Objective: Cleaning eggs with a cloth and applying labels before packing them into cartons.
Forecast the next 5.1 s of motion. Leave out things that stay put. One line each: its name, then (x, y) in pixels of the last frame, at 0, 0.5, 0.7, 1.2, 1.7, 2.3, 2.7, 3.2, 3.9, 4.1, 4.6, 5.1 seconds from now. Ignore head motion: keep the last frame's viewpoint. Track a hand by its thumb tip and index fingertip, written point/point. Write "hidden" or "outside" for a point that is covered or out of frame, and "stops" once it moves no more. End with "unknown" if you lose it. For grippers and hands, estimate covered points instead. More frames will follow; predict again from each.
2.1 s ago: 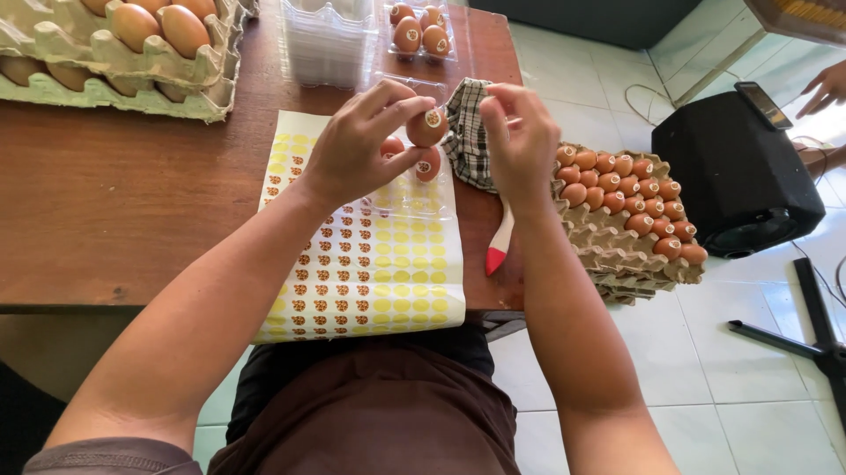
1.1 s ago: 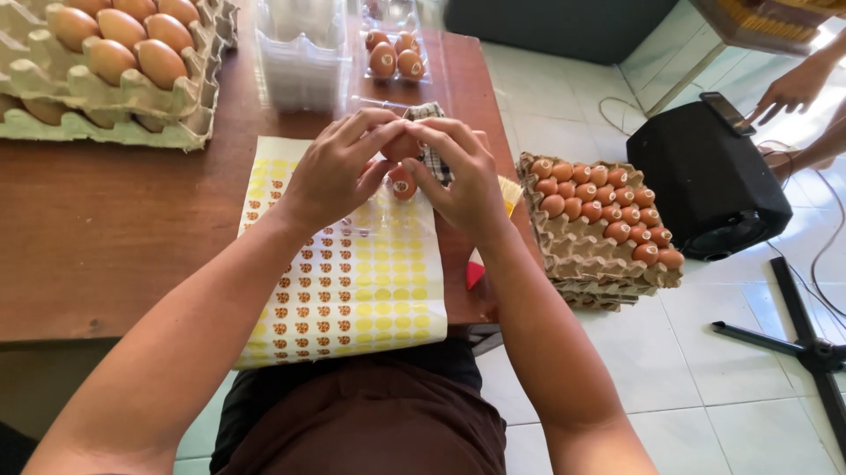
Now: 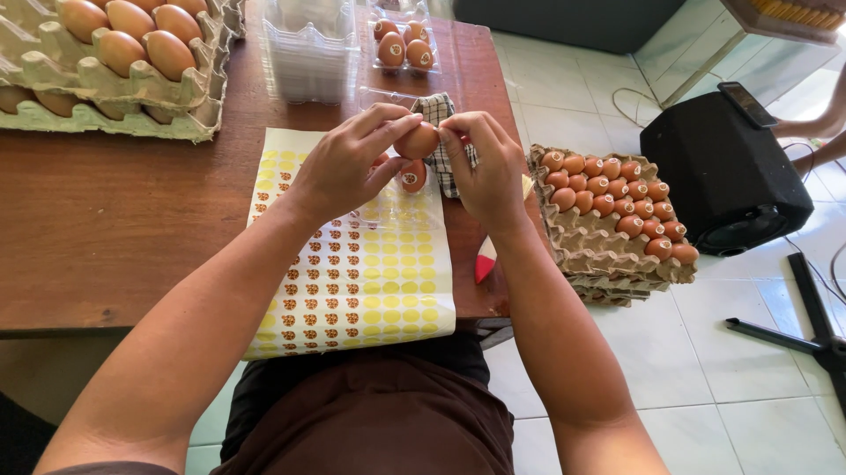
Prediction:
brown egg with sticker: (416, 140) (412, 137) (406, 137) (402, 137) (399, 134) (409, 130) (412, 140) (418, 145) (408, 131) (409, 134) (415, 140) (421, 146)
checkered cloth: (440, 139) (440, 139) (440, 139) (440, 139) (440, 139) (440, 139) (440, 139) (440, 139) (453, 140) (483, 117) (412, 168) (462, 163)
left hand: (408, 158)/(421, 118) (421, 166)/(421, 117) (426, 159)/(412, 110) (427, 158)/(404, 117) (423, 152)/(397, 107) (418, 154)/(414, 99) (424, 162)/(423, 116) (424, 168)/(428, 125) (414, 151)/(418, 106) (416, 155)/(417, 108) (418, 161)/(415, 144) (433, 164)/(428, 115)
right hand: (443, 127)/(442, 126) (453, 126)/(451, 132) (434, 139)/(438, 147) (423, 142)/(421, 146) (417, 141)/(418, 126) (415, 146)/(428, 125) (414, 141)/(430, 121) (463, 113)/(464, 102) (460, 133)/(466, 131) (508, 119)/(514, 110) (415, 156)/(407, 115) (479, 149)/(465, 151)

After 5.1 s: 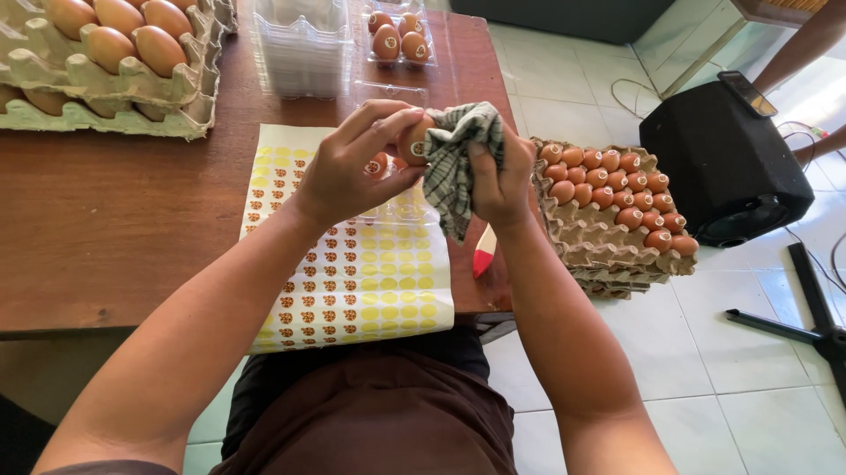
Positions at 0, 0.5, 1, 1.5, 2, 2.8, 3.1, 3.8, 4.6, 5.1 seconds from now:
brown egg with sticker: (416, 141) (406, 122) (407, 117) (405, 117) (404, 123) (412, 144) (398, 128) (423, 156) (405, 131) (416, 150)
checkered cloth: (457, 158) (499, 116) (452, 135) (455, 133) (468, 122) (432, 130) (427, 137) (439, 131) stops
left hand: (428, 159)/(423, 110) (412, 146)/(419, 106) (405, 143)/(427, 122) (404, 146)/(421, 119) (414, 150)/(418, 101) (420, 169)/(417, 112) (413, 154)/(403, 96) (431, 177)/(425, 122) (420, 161)/(403, 104) (420, 183)/(412, 126)
right hand: (475, 144)/(461, 146) (536, 95)/(550, 56) (464, 121)/(464, 108) (451, 141)/(464, 119) (491, 127)/(485, 90) (463, 126)/(428, 97) (459, 130)/(425, 105) (463, 137)/(427, 100) stops

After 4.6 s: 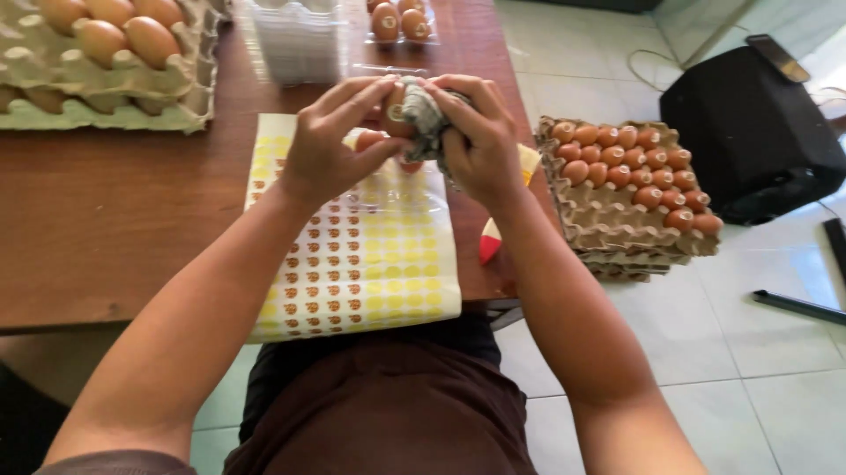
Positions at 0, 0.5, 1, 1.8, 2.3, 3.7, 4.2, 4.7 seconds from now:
brown egg with sticker: (398, 112) (410, 132) (394, 116) (405, 122) (401, 114) (421, 151) (413, 144) (421, 145)
checkered cloth: (428, 121) (430, 118) (427, 122) (438, 103) (429, 118) (434, 118) (434, 129) (437, 129)
left hand: (414, 144)/(393, 83) (415, 167)/(404, 106) (408, 146)/(393, 88) (420, 146)/(410, 92) (412, 136)/(402, 87) (429, 178)/(425, 123) (428, 170)/(424, 114) (425, 171)/(421, 118)
right hand: (451, 114)/(426, 84) (453, 117)/(422, 83) (448, 119)/(418, 86) (473, 103)/(444, 67) (453, 111)/(426, 86) (464, 111)/(425, 84) (461, 114)/(418, 87) (459, 113)/(420, 101)

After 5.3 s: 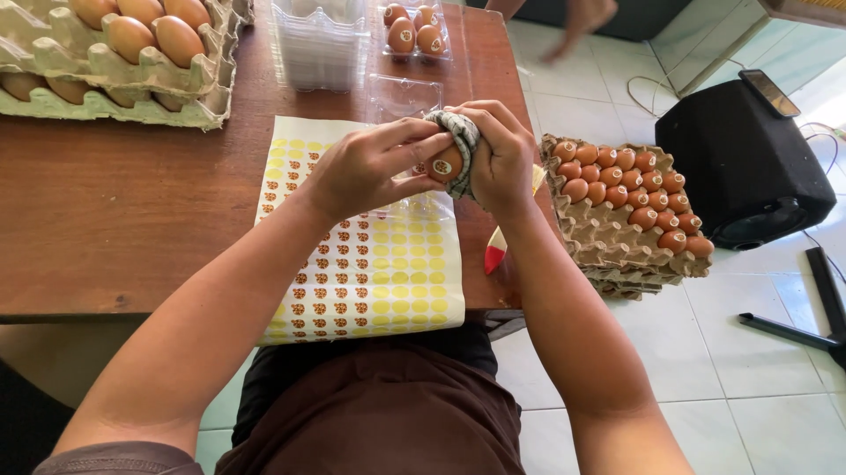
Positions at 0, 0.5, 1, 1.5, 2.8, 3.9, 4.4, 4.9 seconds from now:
brown egg with sticker: (443, 162) (411, 125) (413, 128) (405, 120) (412, 131) (412, 127) (423, 120) (423, 119)
checkered cloth: (459, 142) (438, 148) (441, 147) (435, 149) (438, 158) (439, 160) stops
left hand: (440, 180)/(447, 140) (421, 136)/(420, 94) (426, 149)/(419, 97) (418, 139)/(409, 87) (412, 138)/(419, 104) (407, 128)/(433, 119) (401, 135)/(423, 101) (420, 133)/(420, 96)
right hand: (484, 124)/(449, 118) (436, 146)/(440, 98) (445, 137)/(434, 100) (444, 139)/(434, 104) (450, 139)/(434, 105) (418, 149)/(434, 98) (418, 150)/(443, 95) (419, 146)/(436, 119)

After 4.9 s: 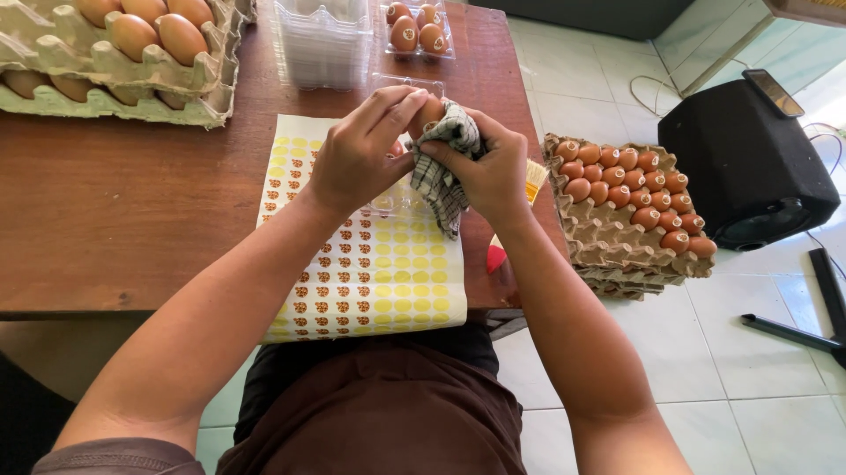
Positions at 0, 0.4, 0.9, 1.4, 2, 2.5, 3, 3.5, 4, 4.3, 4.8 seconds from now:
brown egg with sticker: (426, 117) (422, 111) (434, 127) (426, 176) (430, 196) stops
checkered cloth: (446, 161) (486, 137) stops
brown egg with sticker: (675, 241) (675, 241) (675, 241) (675, 241) (675, 241) (675, 241) (675, 241) (686, 233) (470, 114) (433, 127) (450, 132)
left hand: (423, 132)/(423, 95) (442, 145)/(410, 83) (445, 156)/(431, 104) (387, 135)/(382, 97) (373, 134)/(369, 95) (373, 140)/(371, 95) (374, 122)/(372, 98) (377, 110)/(376, 71) (451, 172)/(453, 100) (444, 147)/(448, 104) (442, 152)/(459, 127)
right hand: (422, 145)/(439, 117) (474, 114)/(486, 101) (425, 145)/(441, 93) (422, 194)/(422, 164) (420, 207)/(427, 179) (435, 201)/(432, 176) (664, 220)/(715, 222) (672, 227)/(690, 229) (448, 133)/(466, 93) (410, 142)/(440, 112) (457, 122)/(449, 106)

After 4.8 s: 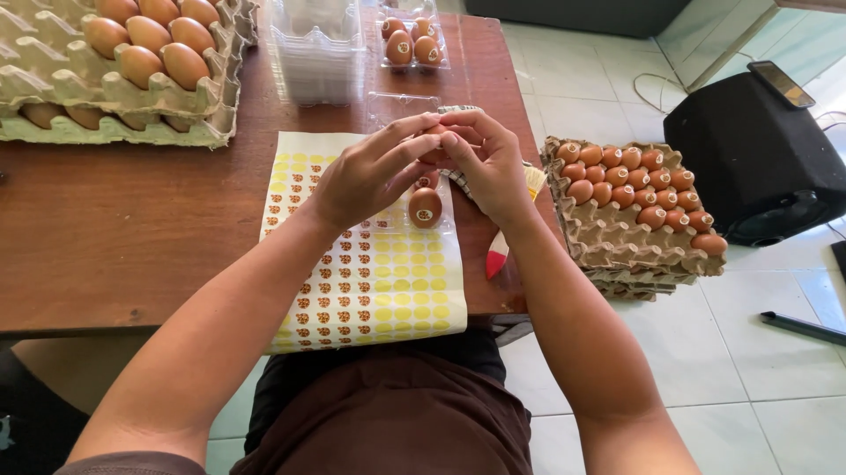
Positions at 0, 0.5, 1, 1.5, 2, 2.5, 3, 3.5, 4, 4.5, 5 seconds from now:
checkered cloth: (463, 152) (463, 152) (463, 152) (463, 152) (463, 152) (464, 160) (432, 139) (411, 161) (415, 184) (404, 172) (426, 146)
brown egg with sticker: (435, 145) (432, 144) (437, 148) (435, 148) (431, 144) (426, 141) (415, 129) (404, 118) (404, 116) (414, 135) (404, 123)
left hand: (433, 163)/(447, 139) (435, 170)/(436, 139) (436, 171)/(440, 148) (433, 168)/(447, 139) (436, 170)/(437, 126) (431, 167)/(430, 137) (426, 162)/(413, 103) (417, 145)/(397, 93) (414, 143)/(398, 98) (421, 166)/(416, 118) (416, 154)/(395, 95)
right hand: (448, 133)/(440, 118) (462, 123)/(438, 120) (451, 134)/(444, 124) (452, 135)/(442, 123) (472, 116)/(446, 119) (472, 156)/(458, 131) (476, 127)/(479, 98) (463, 138)/(442, 114) (452, 137)/(428, 105) (447, 149)/(444, 103) (432, 154)/(434, 110)

